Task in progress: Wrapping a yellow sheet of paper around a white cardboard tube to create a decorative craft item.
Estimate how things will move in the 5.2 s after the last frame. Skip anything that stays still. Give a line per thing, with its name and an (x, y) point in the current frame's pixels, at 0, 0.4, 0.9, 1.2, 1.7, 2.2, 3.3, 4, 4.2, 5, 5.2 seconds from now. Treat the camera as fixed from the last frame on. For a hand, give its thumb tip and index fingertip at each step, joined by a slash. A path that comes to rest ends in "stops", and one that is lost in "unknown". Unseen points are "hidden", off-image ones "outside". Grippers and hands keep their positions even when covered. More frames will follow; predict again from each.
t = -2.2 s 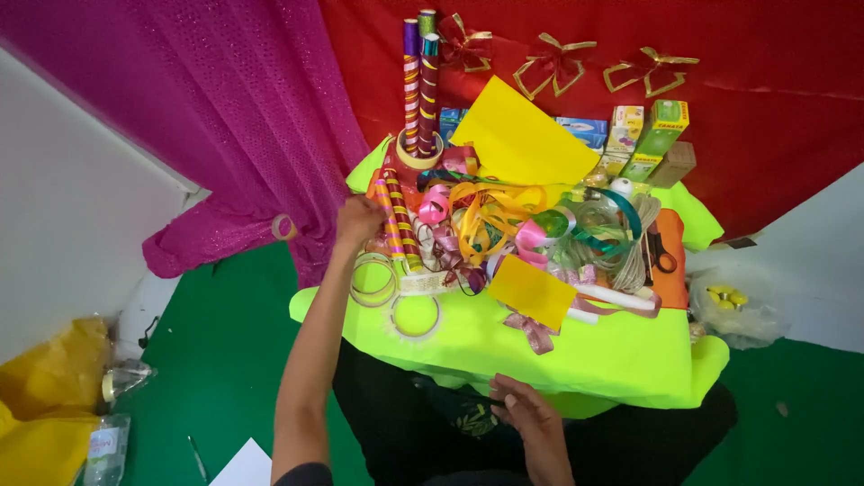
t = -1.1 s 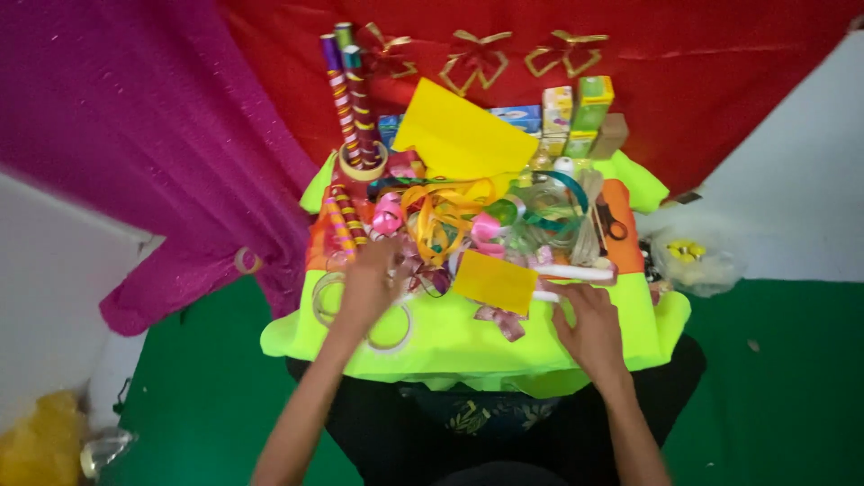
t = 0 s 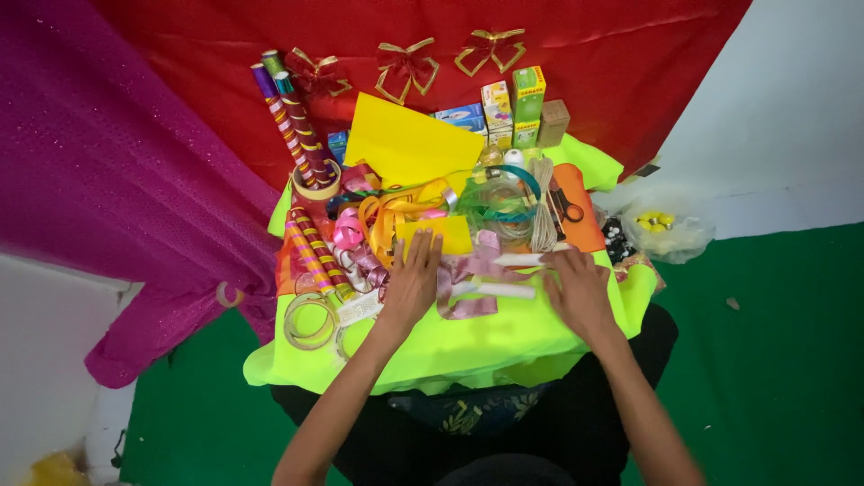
white cardboard tube: (494, 289) (494, 289) (494, 289) (494, 289) (485, 283) (518, 280) (516, 307) (485, 316) (468, 316) (484, 320) (484, 320)
white cardboard tube: (527, 259) (536, 262) (559, 254) (537, 266) (509, 272) stops
large yellow sheet: (409, 144) (409, 144) (409, 144) (409, 144) (409, 144) (409, 144) (409, 144) (399, 142) (400, 143) (448, 89) (482, 166)
dusty pink satin ribbon: (467, 281) (467, 281) (467, 281) (467, 281) (467, 281) (486, 259) (465, 287) stops
left hand: (429, 270)/(441, 236) (432, 271)/(446, 239) (436, 262)/(445, 239) (435, 243)/(440, 234) (449, 273)/(466, 243) (486, 294)/(492, 262) (477, 312)/(483, 299) (467, 332)/(479, 315) (464, 331)/(476, 314) (478, 333)/(472, 314) (449, 326)/(437, 293)
right hand: (546, 278)/(542, 265) (553, 275)/(554, 259) (605, 258)/(597, 235) (550, 278)/(551, 259) (519, 293)/(512, 276) (561, 283)/(560, 262) (557, 309)/(553, 294) (446, 140)/(449, 110) (440, 144)/(445, 125) (515, 103)/(543, 134) (545, 192)/(556, 222)

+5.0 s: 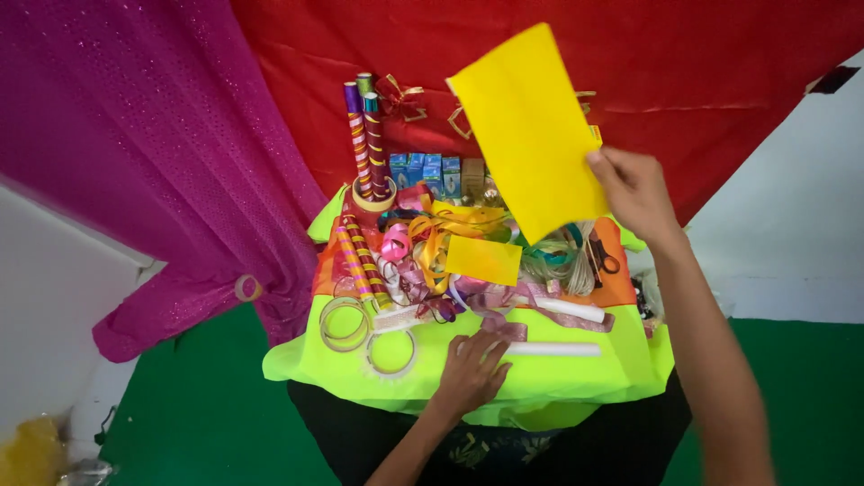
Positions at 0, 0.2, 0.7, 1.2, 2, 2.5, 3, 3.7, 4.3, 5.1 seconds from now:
large yellow sheet: (531, 132) (548, 205) (518, 335) (518, 351) (444, 350) (445, 347) (467, 325) (520, 293) (529, 264) (529, 264)
yellow paper strip with tape tabs: (470, 216) (470, 216) (470, 216) (470, 216) (448, 212) (460, 178) (517, 125) (508, 229) (517, 243) (497, 291)
left hand: (509, 363)/(507, 343) (492, 349)/(484, 316) (493, 346)/(496, 357) (475, 356)/(478, 375) (380, 346)/(392, 336) (381, 340)/(393, 329) (400, 296)/(417, 287) (451, 257)/(437, 243) (427, 225)/(459, 228) (485, 279)/(479, 259)
right hand: (592, 154)/(613, 185) (608, 237)/(612, 267) (544, 367)/(564, 328) (582, 349)/(564, 367) (450, 203)/(455, 204) (481, 163)/(475, 163) (537, 102)/(531, 91) (530, 200)/(517, 192) (512, 210)/(504, 207) (523, 288)/(508, 252)

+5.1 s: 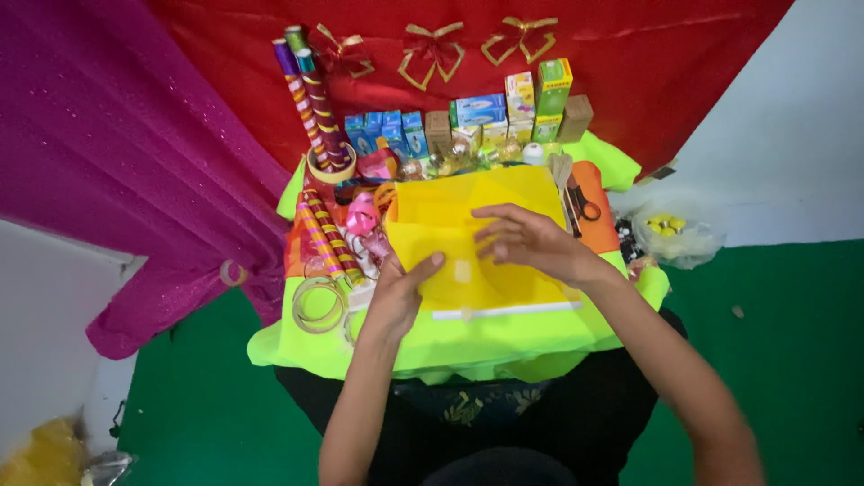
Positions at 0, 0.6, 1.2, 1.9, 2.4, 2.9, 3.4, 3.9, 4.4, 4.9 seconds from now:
yellow paper strip with tape tabs: (452, 263) (488, 336) (495, 340) (501, 345) (500, 343) (503, 344) (510, 335) (503, 347) stops
left hand: (447, 248)/(441, 226) (447, 337)/(441, 333) (510, 376)/(504, 339) (506, 367)/(509, 335) (502, 366)/(509, 336) (492, 354)/(501, 338) (486, 338)/(485, 318) (473, 359)/(476, 343) (469, 338)/(475, 317) (479, 326)/(484, 310)
right hand: (490, 252)/(473, 214) (523, 329)/(522, 311) (514, 303)/(514, 300) (502, 315)/(460, 297) (506, 319)/(521, 313) (505, 323)/(508, 317) (507, 321)/(507, 314) (512, 323)/(510, 316) (515, 323)/(508, 323) (510, 328)/(505, 319)

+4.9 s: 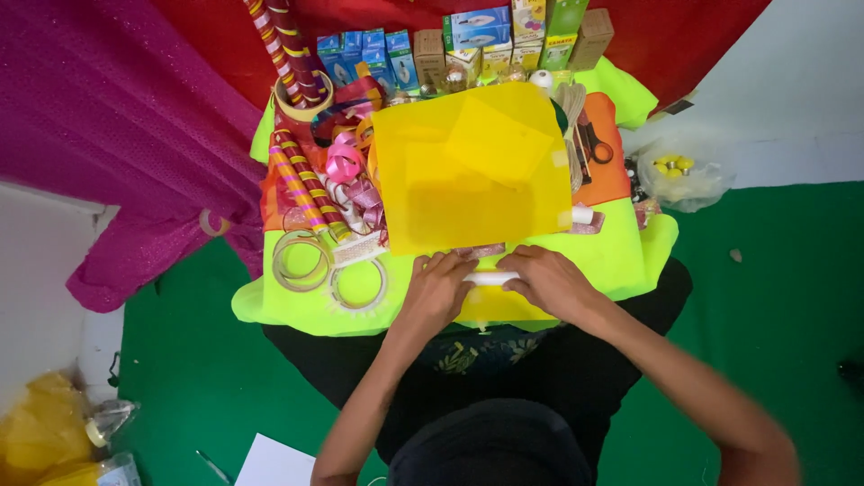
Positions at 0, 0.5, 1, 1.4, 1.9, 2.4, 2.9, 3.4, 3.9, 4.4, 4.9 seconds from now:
white cardboard tube: (490, 278) (493, 282) (495, 279) (509, 274) (505, 258) (471, 277) (450, 272) (421, 256) (456, 264) (437, 226) (488, 207)
large yellow sheet: (471, 171) (471, 171) (471, 171) (471, 171) (471, 171) (471, 171) (471, 171) (471, 171) (471, 171) (471, 171) (479, 144)
yellow paper strip with tape tabs: (494, 304) (494, 304) (494, 304) (509, 301) (508, 295) (523, 334) (503, 296) (495, 265) (508, 269) (530, 282) (617, 289)
dusty pink satin ribbon: (479, 251) (479, 251) (479, 251) (479, 251) (479, 251) (479, 251) (479, 251) (479, 251) (479, 251) (479, 251) (477, 231)
left hand: (472, 282)/(477, 264) (478, 290)/(484, 273) (480, 284)/(486, 272) (480, 279)/(487, 265) (480, 271)/(489, 258) (448, 303)/(450, 279) (420, 297)/(422, 274) (406, 293)/(410, 266) (437, 298)/(438, 277) (428, 267)/(425, 250) (489, 223)/(466, 217)
right hand: (505, 283)/(499, 273) (503, 288)/(497, 278) (498, 291)/(498, 275) (489, 337)/(488, 331) (495, 311)/(508, 328) (548, 348)/(531, 326) (481, 269)/(466, 255) (520, 268)/(532, 259) (488, 290)/(498, 315) (553, 300)/(563, 319) (619, 306)/(629, 286)

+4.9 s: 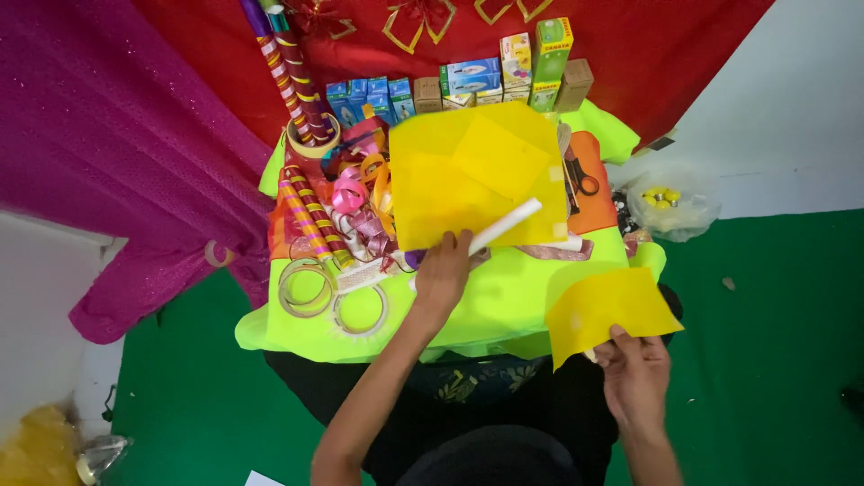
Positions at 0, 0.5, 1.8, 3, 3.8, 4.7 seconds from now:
white cardboard tube: (486, 236) (469, 207) (484, 259) (438, 252) (494, 310) (482, 314)
yellow paper strip with tape tabs: (610, 312) (540, 297) (528, 308) (486, 303) stops
dusty pink satin ribbon: (477, 257) (469, 268) (457, 251) (464, 248) (465, 208) (465, 208)
left hand: (487, 252)/(465, 246) (467, 252)/(455, 232) (475, 307)/(478, 299) (433, 287)/(421, 283) (477, 318)/(477, 314) (470, 284)/(470, 285)
right hand: (613, 328)/(622, 310) (552, 322)/(554, 301) (534, 328)/(531, 321) (477, 225)/(480, 213) (504, 313)/(499, 302) (494, 319)/(494, 307)

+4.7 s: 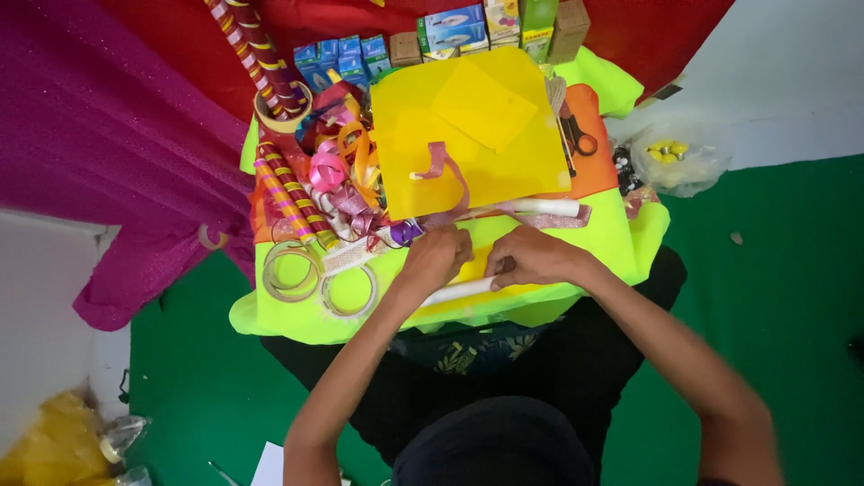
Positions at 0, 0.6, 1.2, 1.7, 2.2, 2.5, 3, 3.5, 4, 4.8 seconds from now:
yellow paper strip with tape tabs: (479, 271) (473, 258) (475, 256) (483, 251) (474, 250) stops
left hand: (465, 255)/(465, 256) (478, 238)/(482, 237) (478, 238)/(479, 238) (476, 239)/(477, 232) (464, 288)/(468, 282) (467, 291)/(472, 281) (465, 289)/(471, 280) (468, 291)/(473, 280) (475, 296)/(472, 290) (475, 285)/(472, 284)

